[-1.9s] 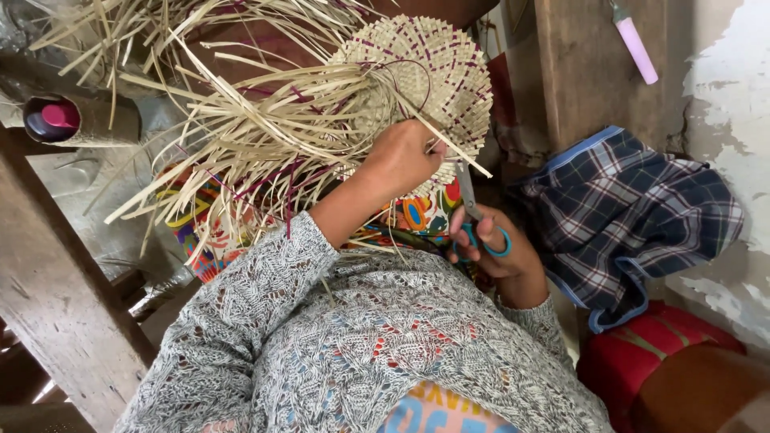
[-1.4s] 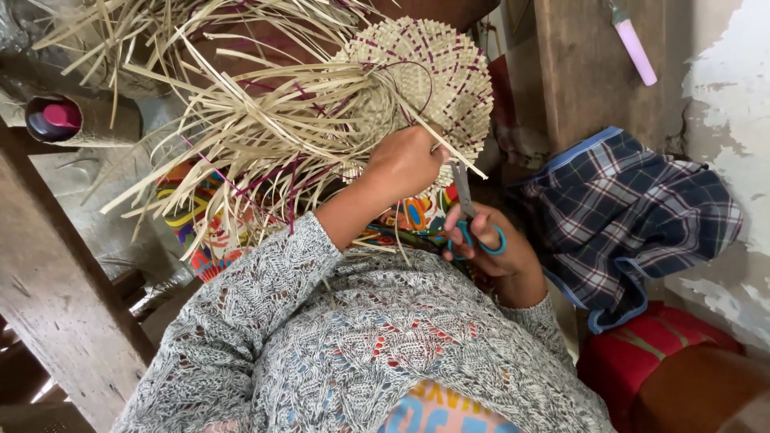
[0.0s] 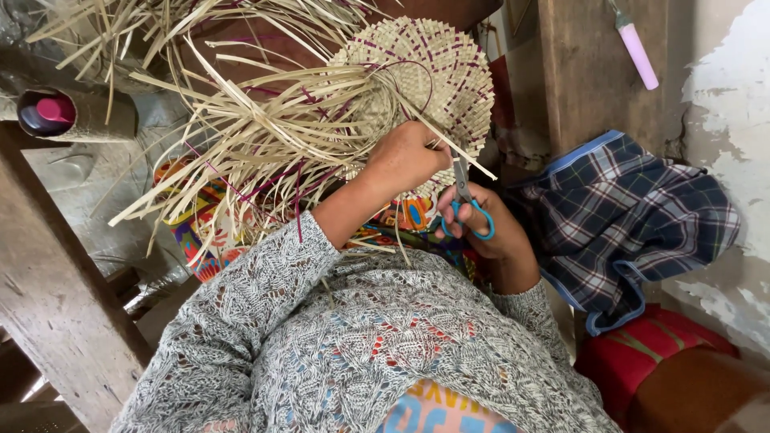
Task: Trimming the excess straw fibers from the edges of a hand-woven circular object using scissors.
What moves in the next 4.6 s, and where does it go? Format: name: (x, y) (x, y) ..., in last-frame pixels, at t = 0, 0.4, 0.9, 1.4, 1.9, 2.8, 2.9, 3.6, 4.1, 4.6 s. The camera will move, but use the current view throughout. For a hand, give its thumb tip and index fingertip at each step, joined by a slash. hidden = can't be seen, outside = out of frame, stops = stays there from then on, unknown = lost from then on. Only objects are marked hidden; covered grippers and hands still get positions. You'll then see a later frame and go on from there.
blue-handled scissors: (464, 196) (495, 191) (490, 161) (491, 162) (485, 160) (499, 153) (502, 152) (499, 170) (512, 184) (485, 262)
round woven straw piece: (411, 102) (414, 100) (416, 104) (417, 115) (411, 112) (430, 148) (431, 147) (420, 176) (426, 175) (426, 171)
bunch of trimmed straw strips: (440, 136) (443, 127) (267, 121) outside hidden hidden hidden hidden hidden hidden
left hand: (447, 160)/(448, 166) (442, 138)/(443, 143) (207, 62)/(310, 96) outside outside (473, 208)/(455, 204) (469, 199)/(464, 192) (451, 227)/(455, 220) (457, 216)/(460, 207) (457, 210)/(462, 202)
right hand: (460, 209)/(438, 203) (458, 201)/(469, 187) (462, 164)/(479, 174) (461, 171)/(470, 162) (458, 166)/(467, 158) (466, 165)/(475, 165) (470, 161)/(475, 159) (472, 179)/(476, 174) (476, 184)/(493, 171) (499, 281)/(459, 273)

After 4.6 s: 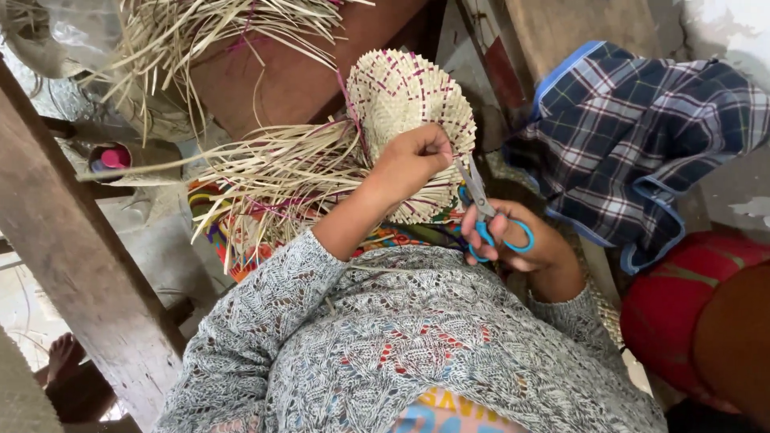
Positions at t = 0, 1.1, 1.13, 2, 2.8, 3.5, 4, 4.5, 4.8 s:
blue-handled scissors: (484, 208) (470, 194) (471, 195) (484, 216) (483, 214) (474, 200) (489, 202) (488, 183) (486, 182)
left hand: (448, 163)/(452, 155) (448, 168)/(451, 162) (447, 167)/(450, 161) (450, 163)/(452, 163) (457, 161)/(457, 162) (452, 168)/(454, 166) (450, 163)/(454, 160) (453, 163)/(439, 166) (454, 169)/(457, 166)
right hand: (498, 221)/(462, 229) (475, 202)/(452, 213) (477, 203)/(454, 213) (498, 221)/(466, 237) (496, 224)/(464, 236) (481, 212)/(453, 218) (463, 220)/(465, 217) (461, 192)/(475, 187) (460, 193)/(473, 185)

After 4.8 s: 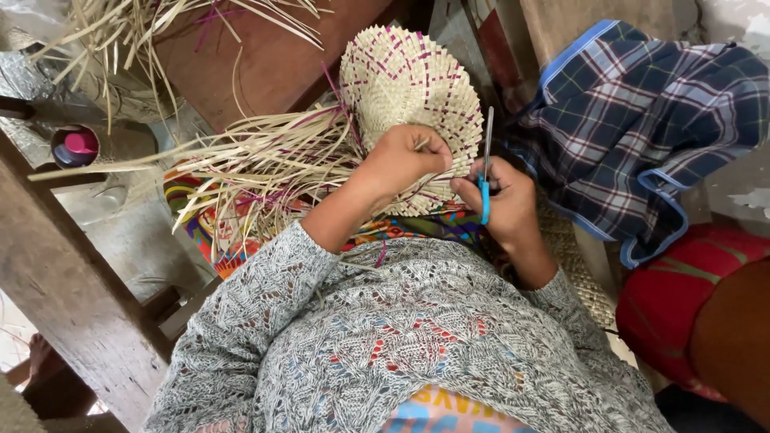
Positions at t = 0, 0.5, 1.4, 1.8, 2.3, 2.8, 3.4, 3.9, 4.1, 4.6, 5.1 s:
blue-handled scissors: (485, 172) (485, 209) (494, 197) (483, 177) (485, 172) (486, 210) (474, 195) (490, 195) (493, 179) (491, 170) (505, 197)
bunch of trimmed straw strips: (409, 190) (409, 190) (408, 189) (423, 142) (412, 189) (420, 182) (420, 181) (422, 145) (435, 157) (442, 156) (432, 132)
left hand: (452, 159)/(455, 156) (449, 153)/(449, 150) (451, 153)/(452, 149) (436, 143)/(439, 143) (453, 159)/(452, 158) (453, 154)/(454, 151) (449, 157)/(450, 152) (451, 158)/(454, 152) (460, 165)/(462, 163) (452, 166)/(438, 161) (457, 147)/(458, 142)
right hand: (457, 183)/(470, 174) (497, 228)/(467, 232) (464, 213)/(469, 204) (455, 188)/(467, 180) (458, 182)/(469, 175) (498, 232)/(464, 229) (480, 210)/(453, 214) (472, 216)/(465, 213) (454, 193)/(472, 177) (461, 182)/(472, 175) (493, 219)/(479, 210)

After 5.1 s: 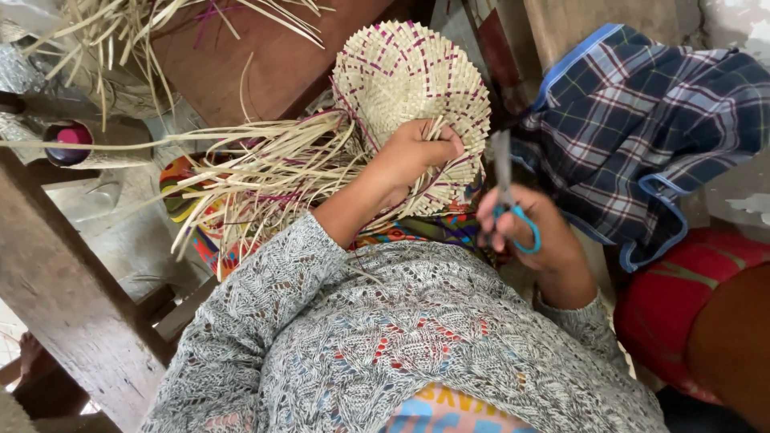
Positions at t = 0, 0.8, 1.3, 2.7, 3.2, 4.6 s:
blue-handled scissors: (507, 198) (480, 186) (507, 174) (497, 153) (501, 144) (477, 179)
bunch of trimmed straw strips: (433, 132) (431, 133) (433, 143) (440, 147) (437, 138) (425, 132)
left hand: (459, 148)/(459, 143) (456, 150)/(457, 145) (464, 159)/(462, 149) (459, 158)/(452, 170) (464, 148)/(460, 153) (452, 149)/(451, 138)
right hand: (494, 221)/(480, 212) (488, 201)/(460, 206) (467, 185)/(482, 168) (473, 173)/(473, 162) (468, 159)/(476, 147) (473, 199)/(459, 198)

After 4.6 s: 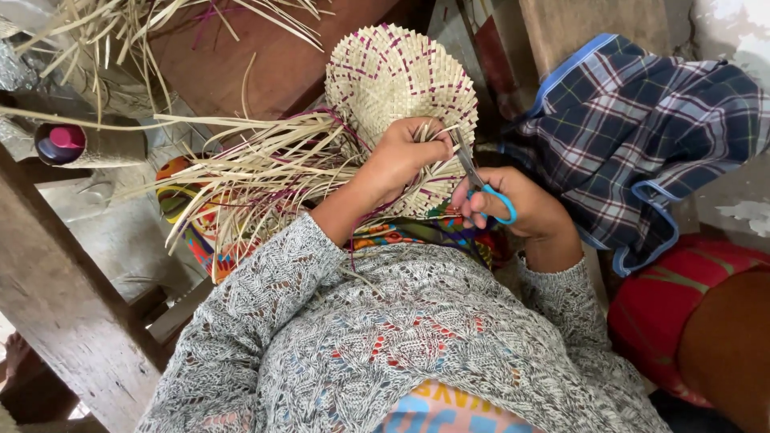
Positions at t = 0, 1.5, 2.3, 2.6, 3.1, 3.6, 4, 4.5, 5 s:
blue-handled scissors: (475, 182) (489, 160) (483, 165) (483, 163) (490, 206) (477, 188) (483, 187) (491, 164) (492, 157)
bunch of trimmed straw strips: (425, 135) (427, 136) (439, 143) (425, 128) (421, 125) (422, 129) (420, 128) (426, 137) (433, 137)
left hand: (451, 151)/(450, 141) (456, 154)/(454, 149) (451, 160)/(440, 160) (455, 150)/(452, 147) (449, 145)/(452, 141) (453, 153)/(454, 146) (450, 150)/(451, 142) (448, 138)/(443, 136) (457, 153)/(456, 147)
right hand: (471, 202)/(457, 200) (459, 174)/(467, 166) (455, 174)/(467, 172) (453, 171)/(465, 168) (505, 229)/(468, 229) (482, 204)/(455, 206) (468, 205)/(466, 206) (459, 173)/(466, 171) (463, 171)/(470, 166)

